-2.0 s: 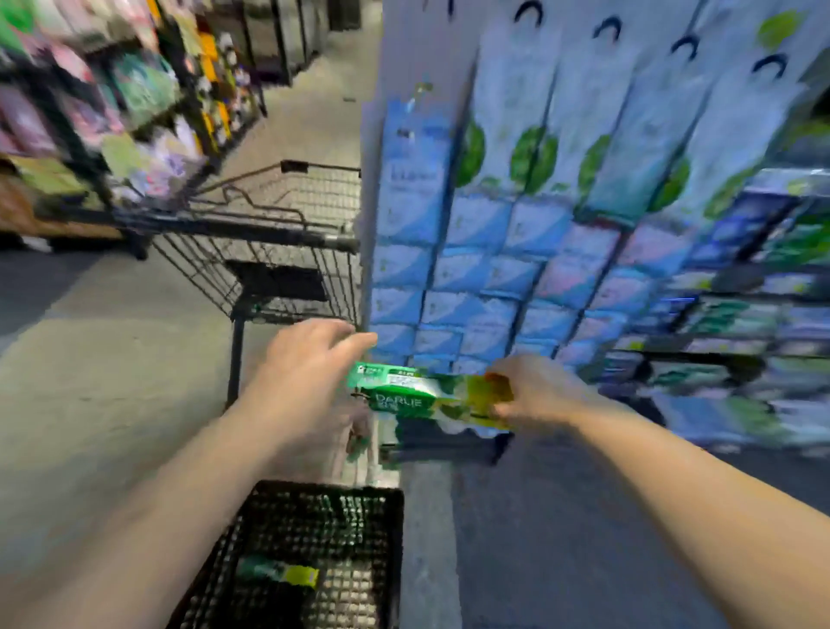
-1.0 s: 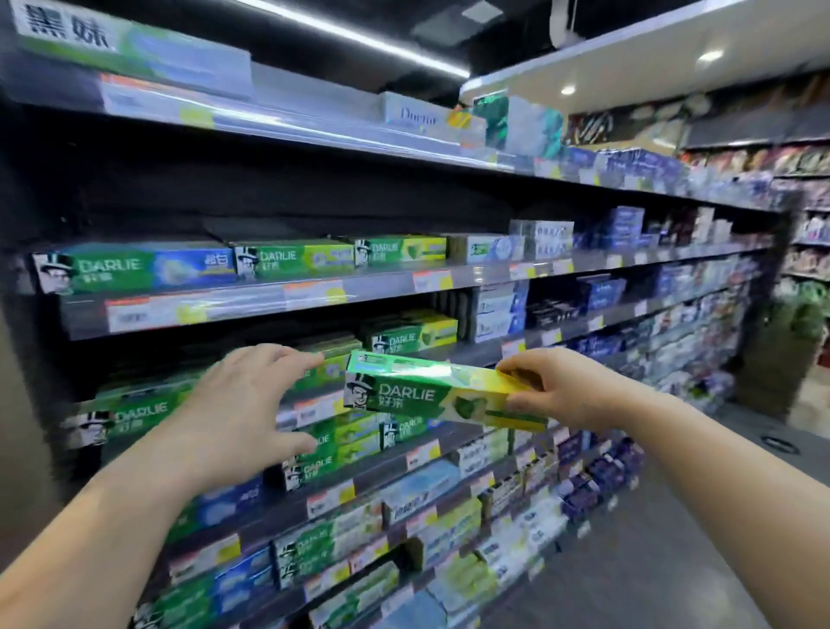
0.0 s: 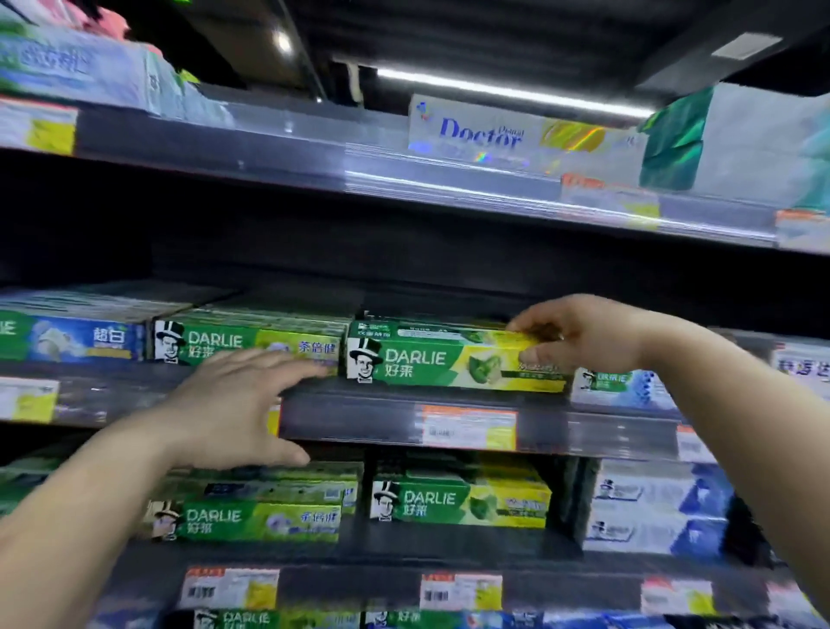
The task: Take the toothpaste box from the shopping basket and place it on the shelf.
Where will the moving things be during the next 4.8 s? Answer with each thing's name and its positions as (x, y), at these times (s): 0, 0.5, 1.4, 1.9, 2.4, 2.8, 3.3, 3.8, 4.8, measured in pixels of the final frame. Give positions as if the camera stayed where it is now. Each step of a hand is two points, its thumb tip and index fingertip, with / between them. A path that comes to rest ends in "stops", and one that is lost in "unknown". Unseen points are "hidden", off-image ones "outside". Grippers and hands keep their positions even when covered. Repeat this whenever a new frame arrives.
left hand: (324, 466)/(339, 358) (313, 469)/(339, 375) (413, 398)/(383, 363) (418, 388)/(380, 352) (369, 410)/(342, 334) outside unknown
right hand: (518, 357)/(506, 328) (477, 380)/(472, 330) (513, 370)/(539, 398) (507, 371)/(516, 381) (419, 384)/(428, 355) outside unknown

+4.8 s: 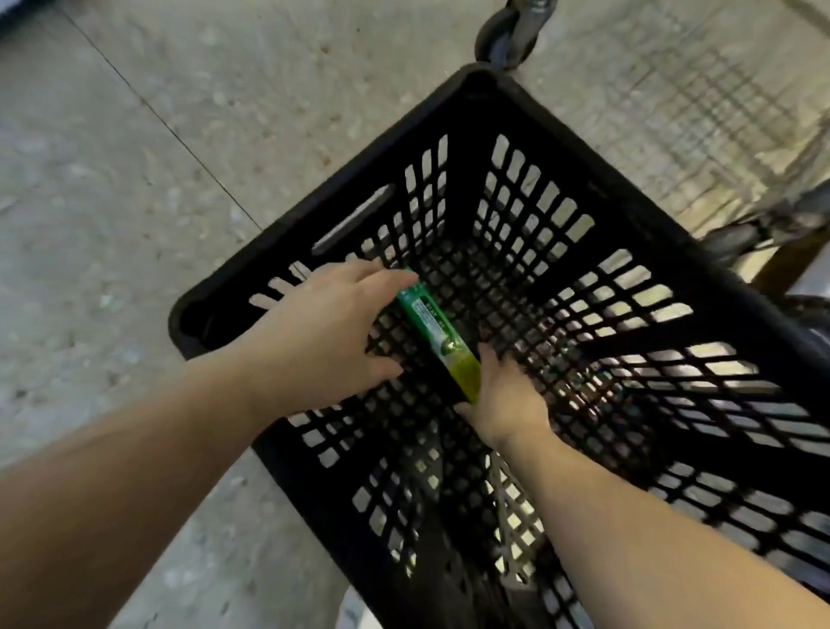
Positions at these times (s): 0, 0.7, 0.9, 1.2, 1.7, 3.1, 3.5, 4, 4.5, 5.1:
green and yellow Darlie toothpaste box: (442, 340) (780, 179) hidden hidden hidden hidden hidden hidden hidden hidden

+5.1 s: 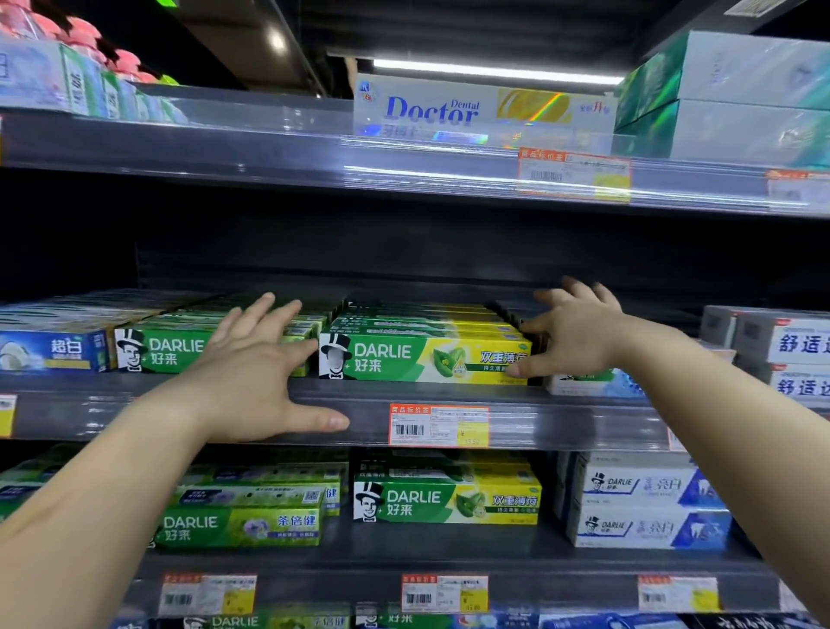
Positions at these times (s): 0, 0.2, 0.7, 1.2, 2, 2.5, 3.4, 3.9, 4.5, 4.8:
green and yellow Darlie toothpaste box: (425, 355) (426, 357) (426, 356) (426, 355) (425, 353) (399, 352) stops
left hand: (351, 419)/(328, 333) (364, 401)/(332, 316) (364, 377)/(337, 318) (360, 371)/(338, 311) (341, 353)/(340, 308) (159, 358)/(147, 296) (149, 354)/(161, 306) (144, 356)/(165, 308) (141, 361)/(159, 307) (154, 358)/(172, 308)
right hand: (500, 364)/(513, 321) (501, 366)/(510, 325) (500, 365)/(512, 324) (501, 363)/(511, 319) (506, 359)/(505, 318) (343, 351)/(353, 307) (300, 347)/(311, 315) stops

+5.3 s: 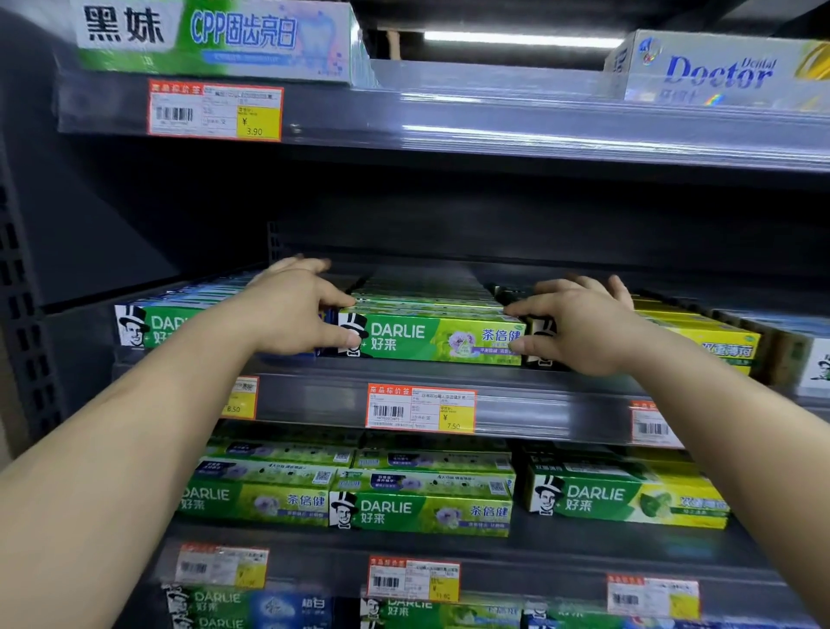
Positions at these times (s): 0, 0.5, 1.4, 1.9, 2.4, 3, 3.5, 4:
left hand: (361, 338)/(358, 291) (364, 336)/(360, 291) (379, 340)/(375, 282) (409, 351)/(397, 288) (477, 361)/(443, 287) (492, 407)/(445, 315) (536, 411)/(487, 322) (608, 426)/(556, 332)
right hand: (503, 337)/(498, 301) (503, 339)/(501, 301) (581, 344)/(586, 297) (617, 336)/(595, 304) (697, 340)/(684, 304) (720, 333)/(701, 328) (759, 340)/(741, 300) outside/(821, 350)

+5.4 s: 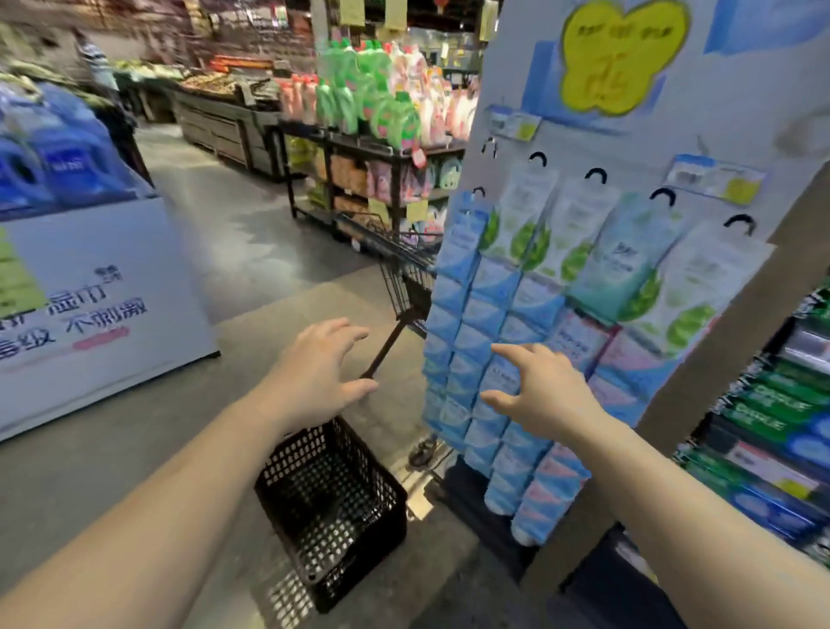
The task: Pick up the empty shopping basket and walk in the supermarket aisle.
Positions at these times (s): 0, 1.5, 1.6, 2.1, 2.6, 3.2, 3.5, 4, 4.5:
black plastic shopping basket: (329, 508) (329, 508) (329, 508) (329, 508) (322, 511) (307, 494) (315, 479) (352, 575) outside
left hand: (380, 379)/(370, 322) (281, 389)/(296, 370) (285, 401)/(296, 384) (286, 442)/(300, 415) (284, 448)/(295, 430) (276, 419)/(283, 402) (280, 392)/(309, 368) (321, 420)/(357, 395) outside/(515, 567)
right hand: (478, 389)/(490, 337) (345, 472)/(373, 463) (344, 495)/(371, 486) (350, 536)/(384, 522) (349, 539)/(369, 539) (325, 517)/(349, 535) (329, 512)/(365, 549) outside unknown

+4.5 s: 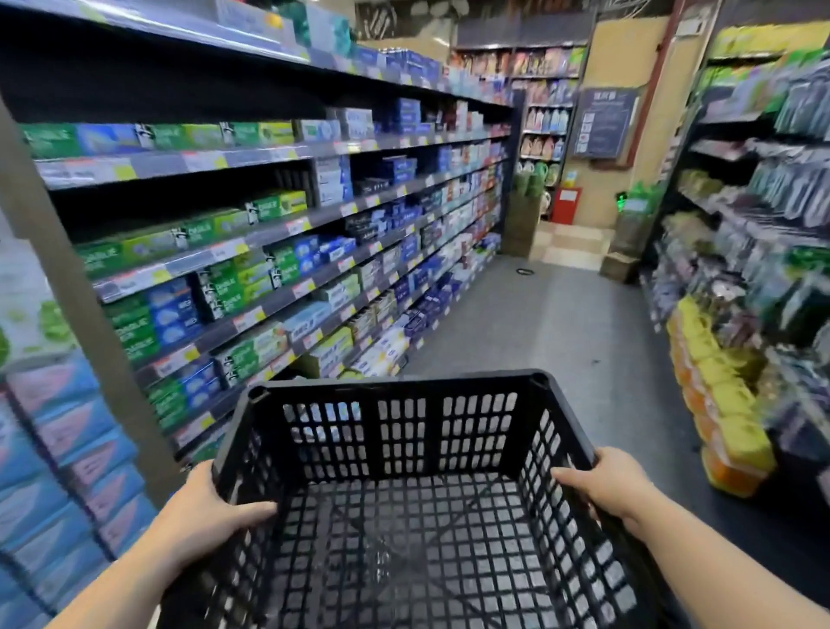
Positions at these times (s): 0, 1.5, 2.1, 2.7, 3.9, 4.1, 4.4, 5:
black plastic shopping basket: (409, 525) (561, 203) (578, 187) (587, 177) (589, 159) (588, 157) (583, 154) (576, 150)
left hand: (280, 508)/(237, 477) (526, 204)/(505, 201) (550, 192)/(532, 193) (565, 177)/(552, 176) (571, 165)/(562, 165) (571, 163)/(563, 163) (567, 160)/(560, 160) (557, 159)/(551, 158)
right hand: (551, 473)/(569, 479) (607, 212)/(619, 216) (611, 191)/(623, 195) (616, 178)/(630, 181) (609, 164)/(613, 165) (606, 161)/(610, 162) (600, 158)/(603, 158) (584, 154)/(587, 154)

